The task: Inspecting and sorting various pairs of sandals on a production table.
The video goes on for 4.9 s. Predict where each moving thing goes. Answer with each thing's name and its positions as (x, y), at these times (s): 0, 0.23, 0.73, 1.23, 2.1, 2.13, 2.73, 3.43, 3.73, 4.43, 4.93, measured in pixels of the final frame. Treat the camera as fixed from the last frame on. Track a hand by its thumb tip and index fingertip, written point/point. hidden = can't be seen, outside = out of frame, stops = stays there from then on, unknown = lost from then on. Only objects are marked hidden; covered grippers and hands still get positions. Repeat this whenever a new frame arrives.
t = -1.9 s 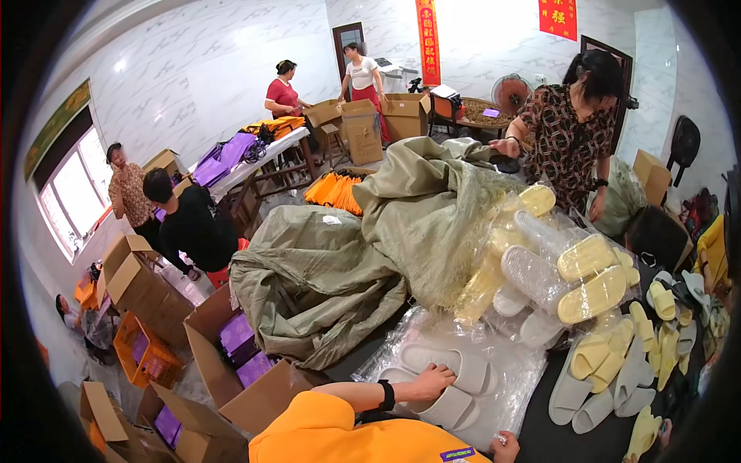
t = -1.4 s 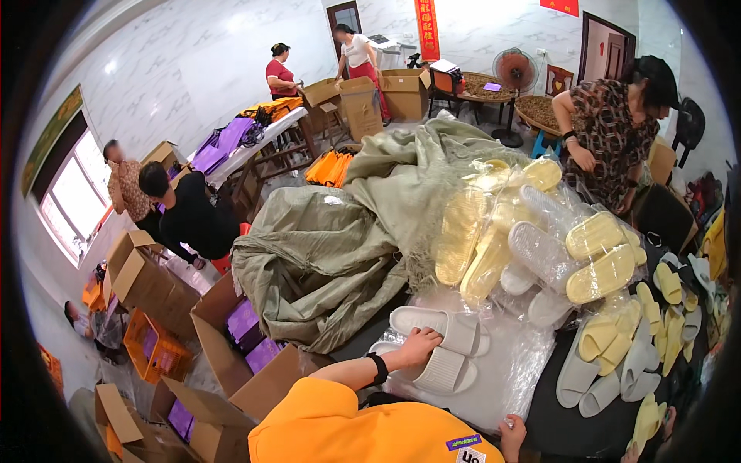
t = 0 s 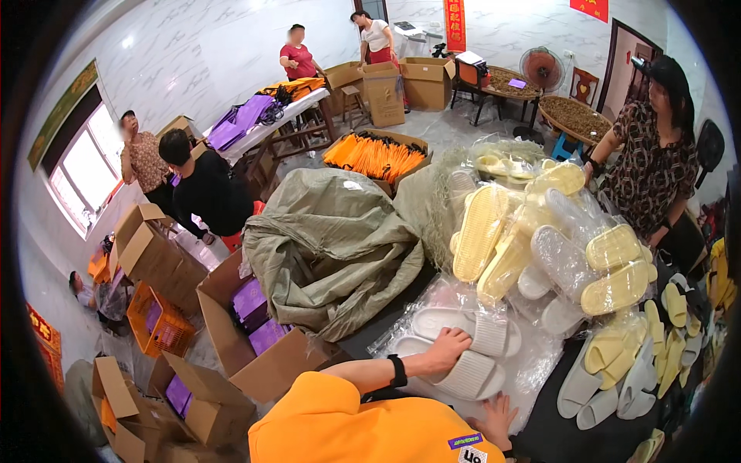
pair of light gray sandals: (459, 351) (459, 357) (432, 325) (448, 355) (452, 328) (448, 328) (480, 368) (635, 374) stops
left hand: (460, 353)/(469, 344) (460, 359)/(469, 351) (426, 327)/(433, 320) (441, 356)/(449, 350) (450, 331)/(459, 323) (443, 325)/(450, 317) (466, 366)/(475, 363) (445, 370)/(458, 362) (447, 370)/(459, 363) (517, 347)/(523, 337) (567, 297)/(560, 279)
right hand: (468, 423)/(486, 400) (467, 423)/(483, 402) (467, 423)/(483, 403) (467, 422)/(478, 404) (464, 425)/(473, 408) (465, 425)/(473, 408) (496, 400)/(516, 378) (628, 412)/(637, 411) (606, 382)/(624, 380) unknown

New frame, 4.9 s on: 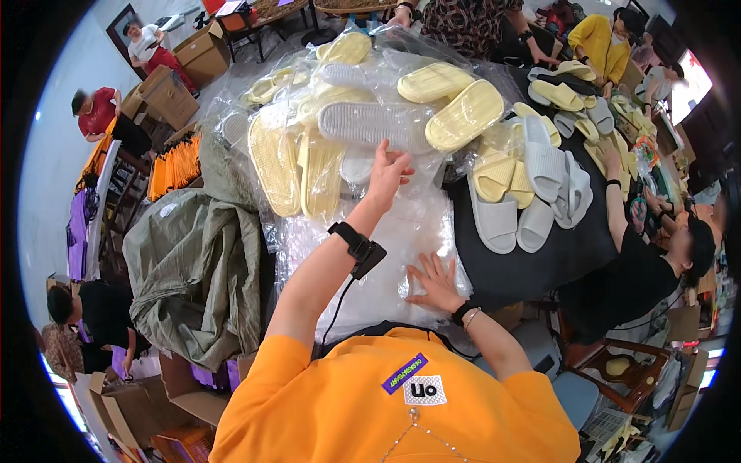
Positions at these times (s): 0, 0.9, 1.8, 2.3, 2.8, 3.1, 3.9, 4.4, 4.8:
pair of pale yellow sandals: (452, 100) (440, 241) (383, 271) (378, 277) (372, 274) (364, 275) (306, 284) (237, 259) (394, 279)
clear plastic bag: (447, 102) (430, 246) (375, 273) (373, 279) (370, 278) (367, 280) (378, 279) stops
left hand: (406, 154)/(390, 142) (377, 259)/(384, 257) (314, 272)/(325, 262) (323, 281)/(335, 274) (372, 281)/(376, 263) (358, 281)/(365, 267) (296, 287)/(296, 278) (225, 270)/(223, 246) (386, 276)/(387, 267)
right hand: (409, 300)/(411, 266) (470, 249)/(475, 234) (437, 259)/(442, 246) (438, 275)/(440, 269) (426, 285)/(427, 269) (427, 299)/(426, 284) (446, 302)/(447, 275) (450, 306)/(447, 282) (439, 304)/(442, 288)

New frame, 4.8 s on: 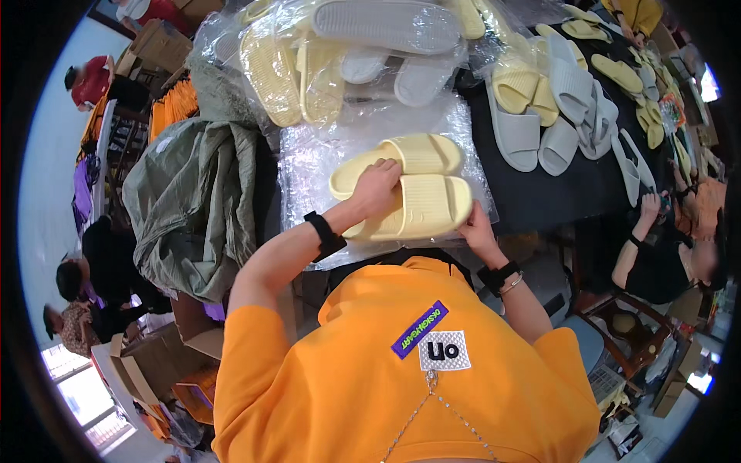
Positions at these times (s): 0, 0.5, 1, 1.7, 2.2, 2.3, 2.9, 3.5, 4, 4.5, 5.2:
pair of pale yellow sandals: (404, 188) (368, 156) (386, 158) (311, 189) (356, 196) (341, 197) (429, 181) (578, 164) (556, 153) stops
pair of pale yellow sandals: (295, 80) (295, 80) (295, 80) (295, 80) (295, 80) (295, 80) (295, 80) (295, 80) (295, 80) (295, 80) (245, 129)
clear plastic bag: (295, 80) (295, 80) (295, 80) (295, 80) (295, 80) (295, 80) (295, 80) (295, 80) (295, 80) (295, 80) (236, 132)
left hand: (395, 185)/(397, 175) (361, 166)/(361, 157) (382, 165)/(385, 157) (301, 194)/(304, 185) (357, 203)/(362, 192) (343, 203)/(346, 193) (388, 192)/(402, 181) (372, 205)/(377, 192) (371, 206)/(377, 197) (323, 162)/(326, 155) (193, 128)/(209, 115)
right hand: (454, 220)/(457, 203) (456, 228)/(456, 221) (458, 228)/(456, 222) (457, 235)/(458, 219) (456, 227)/(456, 213) (455, 227)/(456, 213) (447, 212)/(447, 189) (556, 206)/(566, 199) (536, 187)/(549, 182) (539, 209)/(551, 207) (532, 197)/(538, 187)

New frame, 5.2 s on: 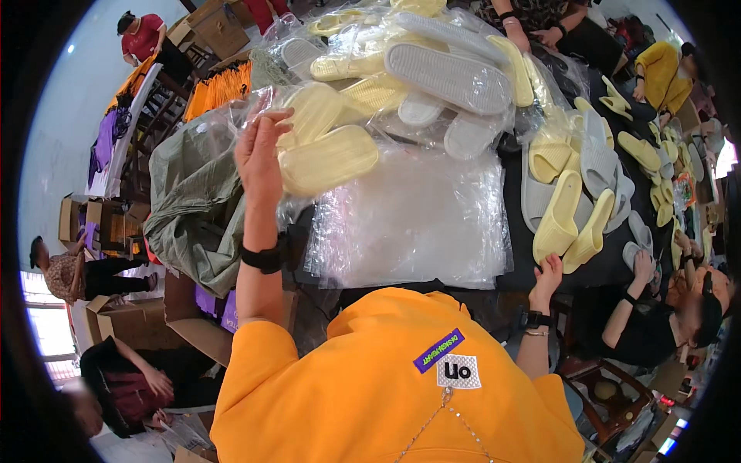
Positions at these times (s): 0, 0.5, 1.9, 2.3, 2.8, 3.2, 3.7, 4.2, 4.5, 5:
pair of pale yellow sandals: (318, 141) (405, 226) (416, 226) (405, 225) (408, 227) (392, 231) (392, 234) (326, 221) (301, 176) (398, 215)
clear plastic bag: (308, 141) (394, 228) (408, 231) (394, 228) (400, 230) (395, 234) (398, 238) (414, 225) stops
left hand: (264, 122)/(282, 115) (353, 277)/(363, 284) (335, 251)/(340, 248) (398, 227)/(395, 203) (407, 235)/(415, 213) (389, 235)/(397, 217) (384, 242)/(404, 230) (317, 216)/(321, 203) (285, 184)/(286, 169) (396, 213)/(399, 200)
right hand: (543, 260)/(550, 253) (470, 239)/(437, 244) (481, 234)/(496, 221) (471, 252)/(474, 236) (466, 253)/(464, 241) (484, 258)/(484, 246) (480, 228)/(476, 228) (504, 224)/(499, 229) (488, 222)/(484, 222) (464, 231)/(469, 216)

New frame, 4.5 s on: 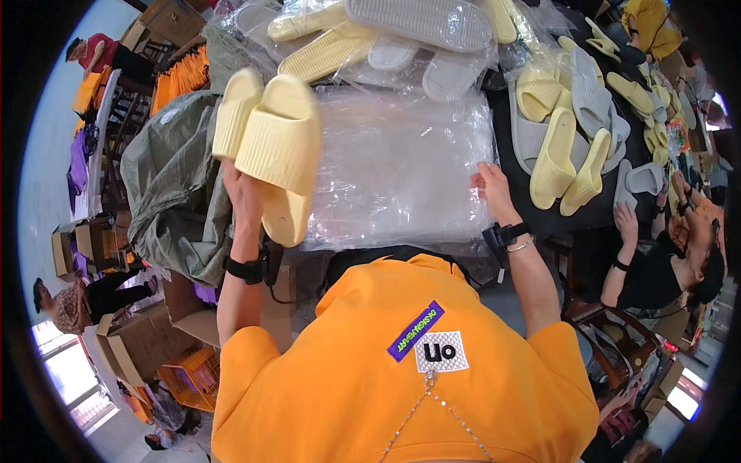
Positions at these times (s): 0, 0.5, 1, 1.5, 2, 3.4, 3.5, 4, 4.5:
pair of pale yellow sandals: (270, 145) (383, 168) (358, 162) (359, 163) (438, 173) (316, 176) (350, 171) (386, 155) (327, 148)
left hand: (254, 157)/(252, 140) (379, 167)/(381, 152) (354, 167)/(357, 150) (356, 167)/(358, 151) (432, 174)/(439, 159) (306, 186)/(305, 174) (340, 180)/(345, 166) (376, 158)/(382, 146) (316, 145)/(313, 140)
right hand: (479, 166)/(475, 167) (455, 178)/(459, 161) (465, 130)/(463, 134) (469, 219)/(481, 195) (468, 215)/(470, 207) (469, 206)/(469, 201) (469, 203)/(466, 199) (489, 220)/(486, 211) (436, 217)/(444, 187)

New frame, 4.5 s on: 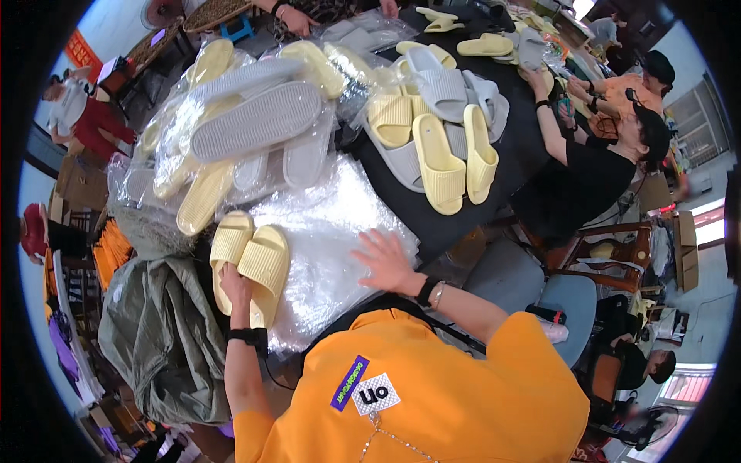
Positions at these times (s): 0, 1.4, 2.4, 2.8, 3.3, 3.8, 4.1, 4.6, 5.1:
pair of pale yellow sandals: (250, 269) (398, 147) (427, 187) (427, 187) (427, 187) (427, 187) (427, 187) (427, 187) hidden
bagged pair of gray sandals: (254, 111) (254, 111) (254, 111) (254, 118) (272, 190) (276, 209) (314, 205) (289, 260) (301, 266)
left hand: (241, 270)/(237, 266) (318, 260)/(306, 237) (328, 285)/(325, 269) (329, 282)/(326, 268) (250, 230)/(210, 226) (238, 225)/(192, 217) (244, 233)/(238, 221) (203, 226)/(206, 217) (223, 282)/(234, 276)
right hand: (363, 279)/(356, 252) (458, 160)/(462, 141) (348, 121)/(348, 121) (327, 124)/(333, 110) (352, 176)/(345, 162) (378, 183)/(378, 174) (402, 179)/(406, 167) (383, 144)/(367, 132) (384, 240)/(383, 229)

